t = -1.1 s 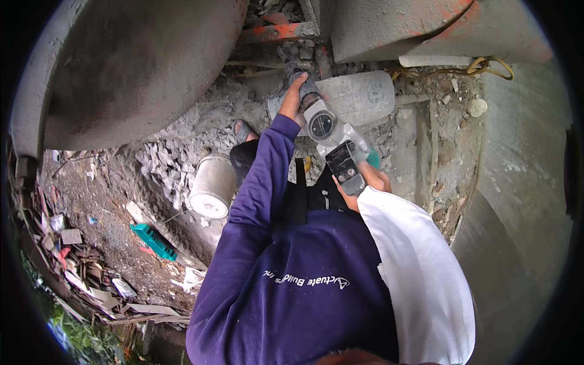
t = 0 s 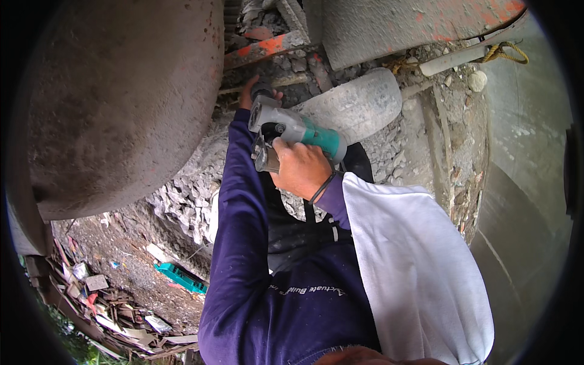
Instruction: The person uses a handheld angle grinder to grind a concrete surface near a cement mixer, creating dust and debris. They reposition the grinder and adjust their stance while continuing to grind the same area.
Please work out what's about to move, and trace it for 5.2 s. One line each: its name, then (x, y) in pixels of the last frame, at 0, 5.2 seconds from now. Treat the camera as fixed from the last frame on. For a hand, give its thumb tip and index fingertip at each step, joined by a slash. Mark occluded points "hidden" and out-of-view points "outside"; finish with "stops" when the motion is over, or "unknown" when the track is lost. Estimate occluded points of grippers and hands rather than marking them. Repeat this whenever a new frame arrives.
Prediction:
grey and teal power hammer: (287, 130) (334, 126)
right hand: (274, 164)/(280, 147) (357, 156)/(352, 137)

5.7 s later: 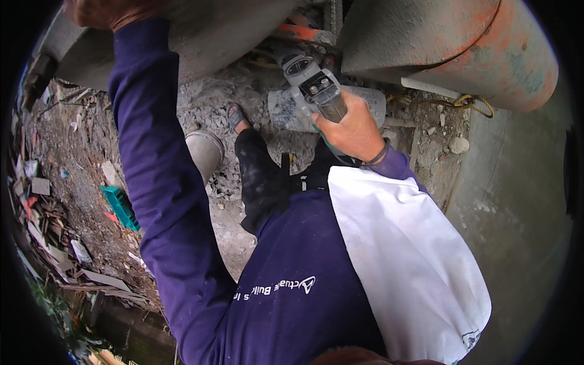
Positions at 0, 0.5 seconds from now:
grey and teal power hammer: (313, 88) (282, 95)
right hand: (316, 114)/(317, 96) (274, 127)/(273, 107)

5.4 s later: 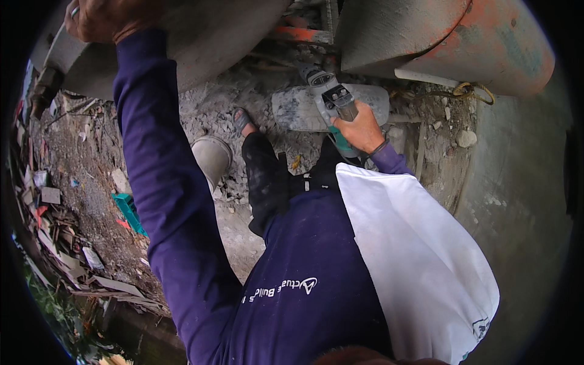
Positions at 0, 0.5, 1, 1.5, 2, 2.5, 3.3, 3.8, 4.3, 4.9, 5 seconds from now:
grey and teal power hammer: (332, 100) (366, 108) (348, 93) (345, 92) (348, 93) (349, 92) (350, 94) (323, 97) (281, 69) (273, 68) (272, 58)
grey concrete chunk: hidden (310, 52) (310, 52) (308, 50) (272, 73) hidden hidden hidden hidden hidden hidden
right hand: (334, 117)/(339, 108) (369, 120)/(372, 118) (354, 114)/(359, 110) (351, 114)/(358, 109) (352, 111)/(359, 108) (352, 111)/(359, 106) (359, 101)/(363, 102) (352, 107)/(356, 103) (297, 74)/(300, 69) (303, 75)/(302, 65) (305, 62)/(303, 51)

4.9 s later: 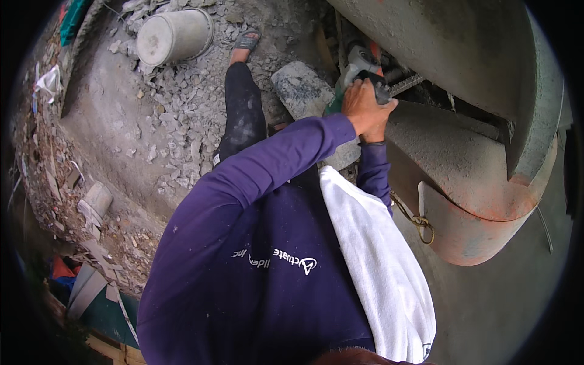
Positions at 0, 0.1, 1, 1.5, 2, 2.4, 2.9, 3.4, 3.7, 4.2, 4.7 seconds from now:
grey and teal power hammer: (360, 70) (368, 65) (345, 48) (332, 58) (333, 65) (344, 83) (344, 86) (346, 64) (335, 64) (345, 80) (324, 44)
left hand: (390, 98)/(370, 84) (402, 94)/(381, 84) (359, 59)/(350, 57) (334, 51)/(311, 39) (344, 79)/(335, 67) (347, 89)/(345, 85) (349, 107)/(343, 100) (351, 65)/(347, 64) (334, 60)/(333, 61) (347, 88)/(344, 86) (309, 10)/(316, 19)
right hand: (361, 98)/(368, 92) (372, 94)/(379, 88) (325, 62)/(333, 58) (308, 59)/(310, 58) (316, 72)/(321, 69) (319, 87)/(326, 77) (322, 103)/(334, 93) (324, 67)/(325, 67) (314, 63)/(315, 60) (322, 86)/(321, 84) (283, 27)/(285, 24)

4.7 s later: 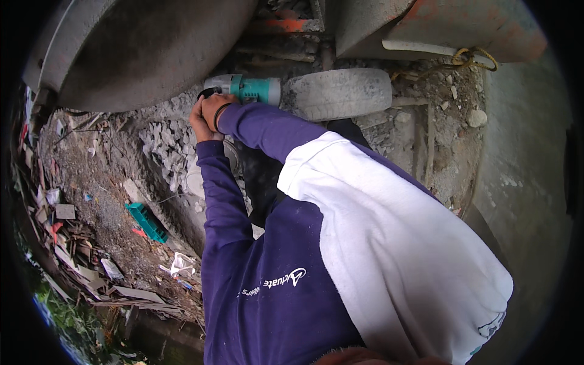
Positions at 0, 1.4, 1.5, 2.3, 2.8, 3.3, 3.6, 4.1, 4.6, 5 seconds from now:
grey and teal power hammer: (234, 88) (284, 69) (282, 68) (300, 90) (317, 103) (292, 92) (272, 94) (278, 102) (281, 100) (292, 90)
left hand: (197, 101)/(208, 94) (282, 84)/(285, 81) (283, 82)/(284, 78) (262, 83)/(284, 100) (295, 57)/(307, 69) (259, 53)/(269, 60) (245, 54)/(255, 62) (253, 58)/(263, 69) (253, 57)/(263, 68) (259, 55)/(270, 65)
right hand: (209, 118)/(210, 113) (292, 102)/(290, 91) (291, 102)/(289, 91) (307, 119)/(309, 107) (323, 133)/(325, 118) (304, 112)/(309, 100) (266, 122)/(271, 101) (275, 128)/(282, 116) (280, 129)/(284, 113) (299, 120)/(300, 103)

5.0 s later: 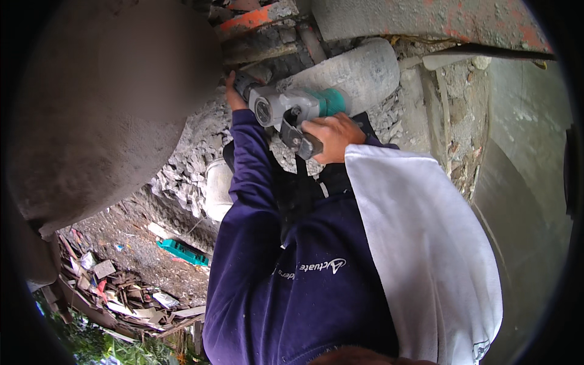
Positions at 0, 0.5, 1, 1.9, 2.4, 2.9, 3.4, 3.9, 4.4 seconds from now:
grey and teal power hammer: (287, 108) (287, 101) (282, 92) (250, 85) (303, 144) (235, 106) (238, 105) (249, 104) (242, 93)
left hand: (230, 72)/(248, 78) (228, 75)/(249, 76) (222, 69)/(244, 71) (198, 143)/(212, 136) (239, 87)/(268, 94) (198, 85)/(216, 78) (200, 140)/(211, 136) (248, 209)/(252, 206) (236, 187)/(240, 184)
right hand: (310, 150)/(304, 128) (320, 147)/(306, 126) (306, 137)/(292, 112) (242, 117)/(242, 108) (316, 194)/(317, 178) (245, 151)/(237, 140) (238, 137)/(234, 122) (255, 128)/(249, 110) (262, 115)/(262, 103)

